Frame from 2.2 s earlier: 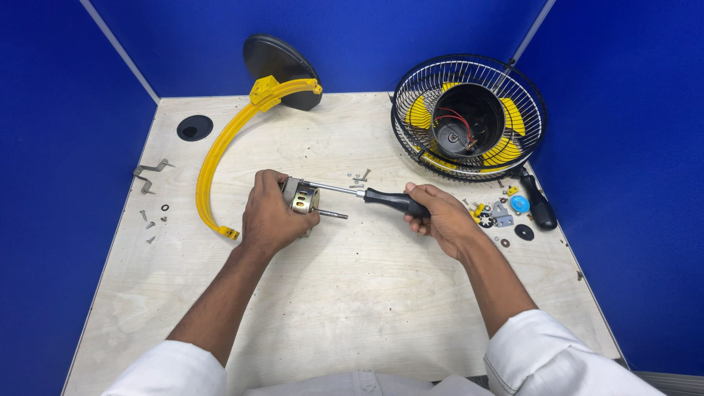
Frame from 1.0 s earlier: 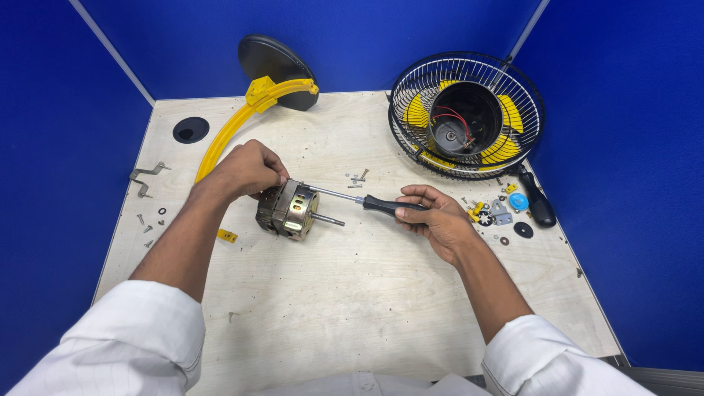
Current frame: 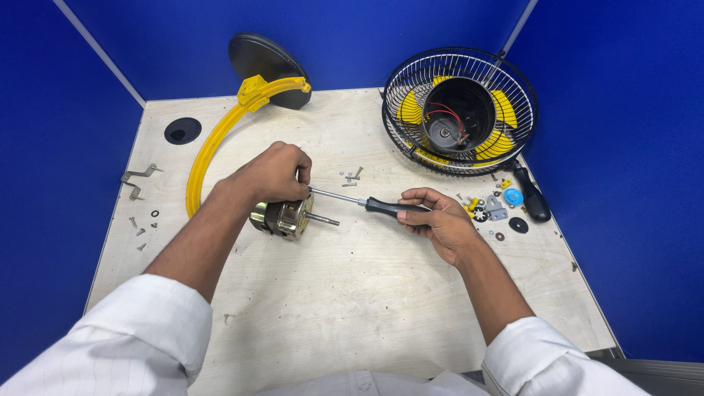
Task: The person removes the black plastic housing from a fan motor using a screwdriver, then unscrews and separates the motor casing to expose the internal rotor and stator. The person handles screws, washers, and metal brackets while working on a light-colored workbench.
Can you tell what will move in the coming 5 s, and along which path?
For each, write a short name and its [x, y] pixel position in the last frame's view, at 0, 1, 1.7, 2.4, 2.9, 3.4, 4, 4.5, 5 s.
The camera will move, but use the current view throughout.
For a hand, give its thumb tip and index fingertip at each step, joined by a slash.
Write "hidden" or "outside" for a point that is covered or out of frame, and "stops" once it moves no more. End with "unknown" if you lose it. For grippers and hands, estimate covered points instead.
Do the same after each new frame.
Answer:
black-handled screwdriver: [374, 205] [381, 213] [395, 204] [413, 190] [410, 181] [408, 188] [412, 191] [420, 188] [422, 187]
motor stator with rear casing: [269, 212] [275, 214] [276, 189] stops
metal motor front cover: [293, 216] [297, 218] [308, 203] stops
left hand: [296, 193]/[300, 190] [296, 192]/[303, 194] [343, 176]/[353, 176] [348, 174]/[352, 168] [306, 167]/[308, 158] [355, 170]/[352, 147] [362, 170]/[362, 162] [339, 178]/[343, 167] [348, 204]/[350, 205]
right hand: [399, 216]/[401, 198] [405, 219]/[407, 206] [420, 205]/[423, 199] [435, 195]/[440, 194] [427, 188]/[432, 187] [434, 194]/[438, 191] [441, 194]/[438, 194] [447, 193]/[448, 194] [450, 192]/[450, 194]

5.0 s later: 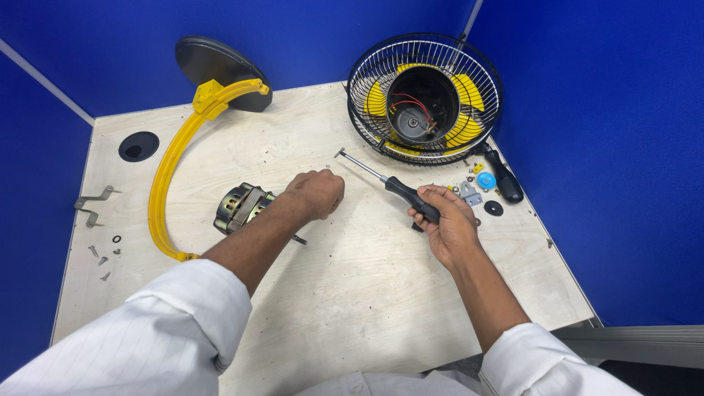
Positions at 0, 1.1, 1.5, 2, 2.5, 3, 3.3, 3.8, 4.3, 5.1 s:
black-handled screwdriver: [395, 186] [403, 187] [339, 198] [316, 209] [315, 209] [312, 209] [301, 216] [310, 221] stops
motor stator with rear casing: [240, 208] [240, 208] [239, 224] [250, 223] [251, 221] [232, 221] [222, 233] [259, 247] [267, 250] [263, 242]
metal motor front cover: [265, 207] [265, 207] [264, 229] [265, 230] [263, 231] [251, 229] [240, 239] [262, 239] [273, 238] [281, 235]
motor rotor with steel shaft: [298, 239] [298, 239] [283, 236] [285, 238] [284, 235] [276, 226] [273, 235] [275, 222] [284, 224] [314, 220]
small black plastic sleeve: [417, 228] [417, 228] [417, 228] [417, 228] [410, 216] [418, 210] stops
left hand: [322, 210]/[325, 211] [342, 154]/[335, 142] [290, 192]/[253, 173] [291, 228]/[260, 196] [285, 227]/[256, 194] [267, 221]/[226, 198] [270, 224]/[211, 204] [270, 222]/[271, 221] [263, 226]/[277, 229] [289, 231]/[269, 207]
right hand: [423, 189]/[424, 190] [429, 190]/[430, 191] [352, 208]/[359, 200] [321, 244]/[323, 219] [409, 214]/[407, 207] [323, 242]/[320, 220] [299, 245]/[288, 204] [273, 274]/[293, 201] [284, 272]/[298, 201] [300, 231]/[304, 215]

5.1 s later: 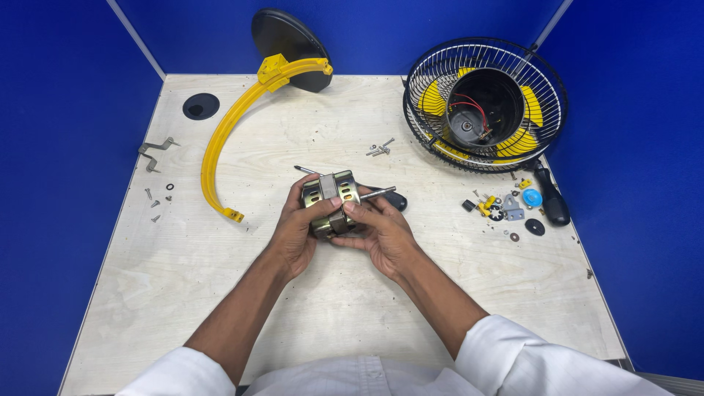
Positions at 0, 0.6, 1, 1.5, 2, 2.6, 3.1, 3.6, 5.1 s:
motor stator with rear casing: [320, 206] [317, 208] [317, 206] [319, 200] [313, 200] [304, 201] [305, 205] [309, 208] [276, 195]
metal motor front cover: [347, 200] [353, 197] [358, 196] [365, 191] [379, 187] [397, 187] [410, 192] [410, 192] [369, 176]
motor rotor with steel shaft: [370, 195] [372, 192] [375, 192] [346, 192] [344, 189] [357, 189] [371, 197] [372, 194] [332, 190]
left hand: [336, 202]/[318, 176] [332, 206]/[317, 177] [333, 205]/[317, 176] [331, 198]/[316, 172] [321, 191]/[312, 174] [303, 188]/[311, 182] [313, 213]/[302, 176] [307, 235]/[315, 190] [341, 187]/[341, 179]
right hand: [347, 204]/[350, 191] [359, 195]/[353, 197] [365, 192]/[356, 197] [378, 183]/[365, 191] [388, 180]/[378, 185] [410, 176]/[395, 183] [426, 182]/[407, 186] [428, 182]/[411, 185] [406, 169]/[387, 183]

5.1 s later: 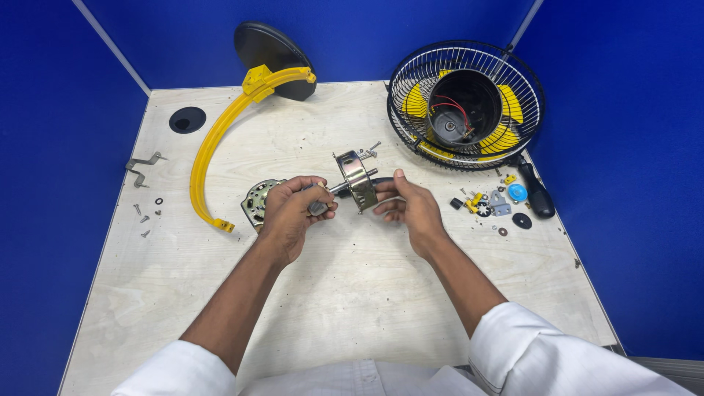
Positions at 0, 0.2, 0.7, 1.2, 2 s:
black-handled screwdriver: [348, 191] [344, 190] [346, 162] [356, 163] [356, 163]
metal motor front cover: [356, 181] [348, 175] [363, 191] [366, 189] [381, 206]
motor rotor with steel shaft: [320, 198] [313, 199] [325, 208] [324, 201] [306, 200]
right hand: [391, 172]/[375, 187] [374, 201]/[372, 181] [368, 203]/[366, 182] [385, 177]/[379, 168] [400, 189]/[372, 186]

